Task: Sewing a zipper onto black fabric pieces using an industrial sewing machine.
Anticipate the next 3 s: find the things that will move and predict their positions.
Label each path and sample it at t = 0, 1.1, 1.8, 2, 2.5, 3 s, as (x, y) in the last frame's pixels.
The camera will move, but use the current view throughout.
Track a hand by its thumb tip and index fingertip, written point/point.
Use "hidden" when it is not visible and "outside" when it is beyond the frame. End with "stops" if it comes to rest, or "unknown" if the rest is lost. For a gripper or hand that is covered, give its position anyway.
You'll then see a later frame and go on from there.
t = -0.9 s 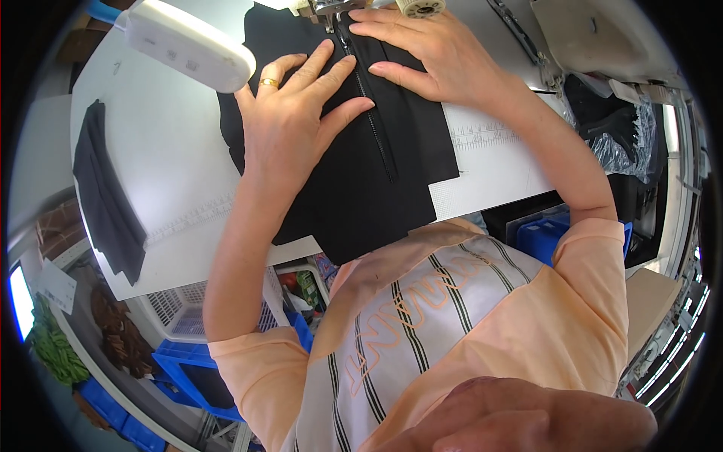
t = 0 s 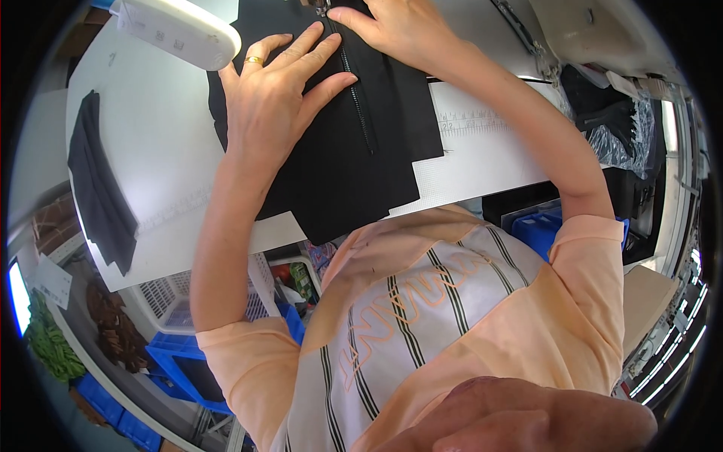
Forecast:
black fabric panel with zipper: (331, 116) (330, 116) (317, 88) (317, 84) stops
left hand: (346, 78)/(330, 43) (342, 87)/(327, 42) (326, 150)/(328, 117) (334, 129)/(326, 108) (337, 126)/(326, 111) (337, 122)/(322, 109)
right hand: (338, 12)/(348, 0) (398, 47)/(369, 21) (428, 172)/(431, 163) (385, 161)/(375, 150) (385, 161)/(370, 150) (381, 152)/(371, 144)

